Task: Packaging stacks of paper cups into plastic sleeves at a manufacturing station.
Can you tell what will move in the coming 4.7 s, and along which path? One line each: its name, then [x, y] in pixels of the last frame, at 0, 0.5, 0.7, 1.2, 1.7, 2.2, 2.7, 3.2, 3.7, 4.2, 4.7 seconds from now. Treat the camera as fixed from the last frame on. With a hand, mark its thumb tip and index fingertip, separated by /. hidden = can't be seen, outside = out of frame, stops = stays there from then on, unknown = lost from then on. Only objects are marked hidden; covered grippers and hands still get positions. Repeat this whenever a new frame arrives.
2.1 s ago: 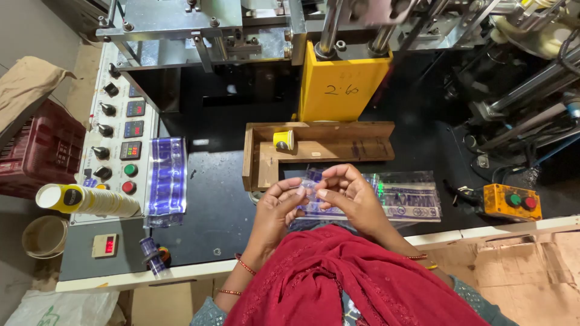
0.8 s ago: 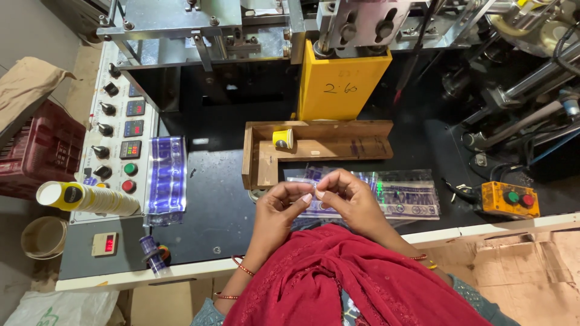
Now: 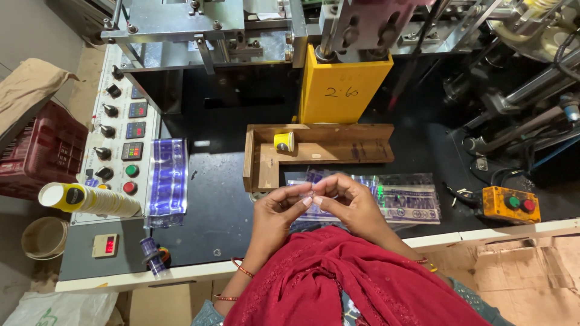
small strip of clear tape: [312, 194] [311, 194] [312, 193] [308, 191] [305, 192] [305, 191] [303, 188] [301, 187] [273, 170] [312, 197] [312, 197]
left hand: [307, 201]/[307, 186] [304, 199]/[305, 196] [304, 199]/[308, 195] [294, 192]/[296, 181] [297, 198]/[283, 176] [291, 193]/[292, 185] [291, 195]/[286, 184] [284, 188]/[279, 175] [268, 184]/[236, 172] [308, 202]/[285, 176] [307, 203]/[291, 179]

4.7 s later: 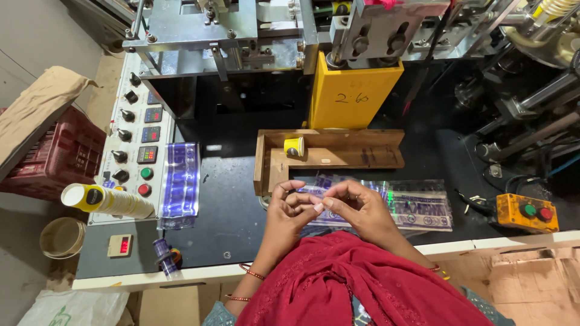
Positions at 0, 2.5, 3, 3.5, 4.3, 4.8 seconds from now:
small strip of clear tape: [322, 203] hidden hidden hidden [223, 208] [237, 202]
long stack of yellow paper cups: hidden outside outside outside [310, 123] [310, 123]
right hand: [330, 202]/[328, 199] outside outside outside [339, 155]/[353, 143] [341, 163]/[344, 152]

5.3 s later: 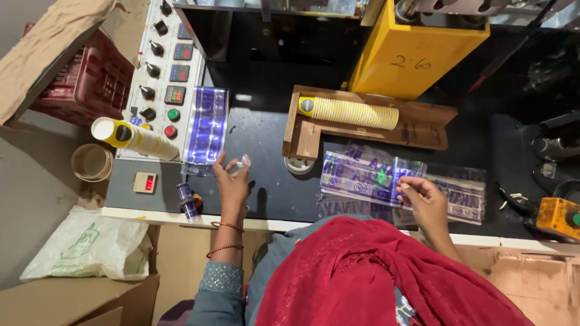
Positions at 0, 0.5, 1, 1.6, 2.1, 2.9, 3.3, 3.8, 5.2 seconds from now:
small strip of clear tape: [244, 163] [324, 178] [355, 182] stops
left hand: [245, 163]/[227, 153] [328, 179]/[329, 166] [340, 177]/[344, 171] [350, 188]/[352, 174] [348, 185]/[348, 179] [347, 184]/[348, 181] [346, 186]/[350, 177] [349, 188]/[348, 171] [350, 186]/[345, 170]
right hand: [406, 186]/[404, 180] [376, 187]/[369, 180] [370, 184]/[368, 186] [366, 189]/[363, 181] [367, 188]/[363, 174] [361, 196]/[358, 173] [363, 195]/[360, 169] [361, 191]/[362, 173] [362, 191]/[365, 165]

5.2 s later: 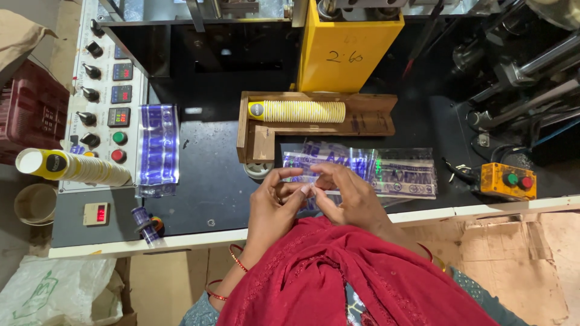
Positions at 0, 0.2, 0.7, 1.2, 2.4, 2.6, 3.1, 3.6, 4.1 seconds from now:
left hand: [306, 188]/[300, 173] [308, 193]/[300, 173] [308, 193]/[300, 173] [308, 198]/[300, 169] [303, 196]/[305, 191] stops
right hand: [317, 192]/[316, 166] [318, 190]/[317, 165] [323, 192]/[319, 164] [315, 202]/[311, 178] [319, 194]/[317, 189] [321, 193]/[315, 190] [314, 196]/[312, 188] [315, 193]/[312, 184] [319, 193]/[316, 189]

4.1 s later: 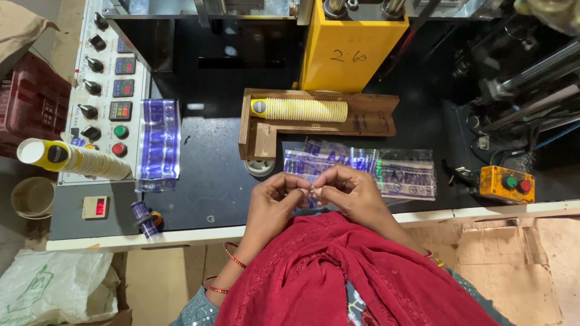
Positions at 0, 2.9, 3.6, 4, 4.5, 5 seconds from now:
short stack of yellow paper cups: hidden outside [479, 52] [393, 112] [374, 108] [378, 105]
right hand: [321, 189]/[317, 185] outside unknown

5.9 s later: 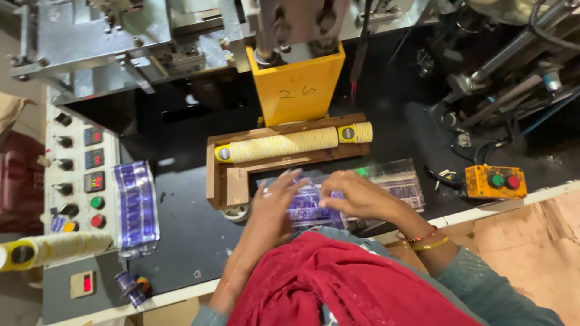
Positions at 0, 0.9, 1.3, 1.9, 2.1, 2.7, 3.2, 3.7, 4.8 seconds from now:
clear plastic sleeve with purple print: [333, 197] [337, 219] [400, 146] [413, 186] [403, 193] [326, 208] [323, 195] [305, 200] [291, 197]
left hand: [287, 217]/[298, 183] [318, 216]/[305, 199] [288, 210]/[290, 200] [285, 216]/[290, 216] [296, 217]/[294, 226] [317, 220]/[300, 223] [306, 194]/[303, 194] [299, 183]/[294, 183] [266, 170]/[265, 179]
right hand: [327, 200]/[332, 193] [322, 219]/[313, 197] [493, 124]/[513, 122] [506, 173]/[520, 177] [498, 176]/[514, 174] [331, 208]/[337, 206] [321, 215]/[328, 219] [310, 198]/[324, 191] [312, 192]/[313, 188]

